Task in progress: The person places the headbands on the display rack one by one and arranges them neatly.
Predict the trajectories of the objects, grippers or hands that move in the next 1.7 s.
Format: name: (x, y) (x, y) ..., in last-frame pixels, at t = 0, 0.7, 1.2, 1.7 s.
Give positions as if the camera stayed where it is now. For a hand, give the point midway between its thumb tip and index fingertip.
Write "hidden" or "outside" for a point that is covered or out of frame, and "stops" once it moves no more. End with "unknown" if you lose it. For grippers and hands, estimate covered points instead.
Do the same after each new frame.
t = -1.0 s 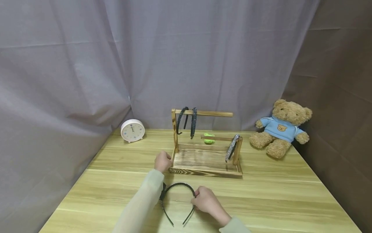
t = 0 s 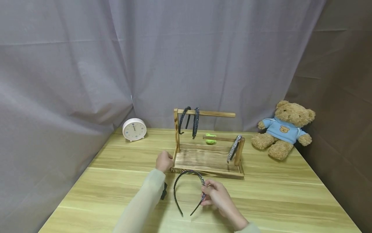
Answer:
black toothed headband: (189, 172) (200, 151) (203, 142) hidden
right hand: (207, 187) (217, 173) (217, 163) unknown

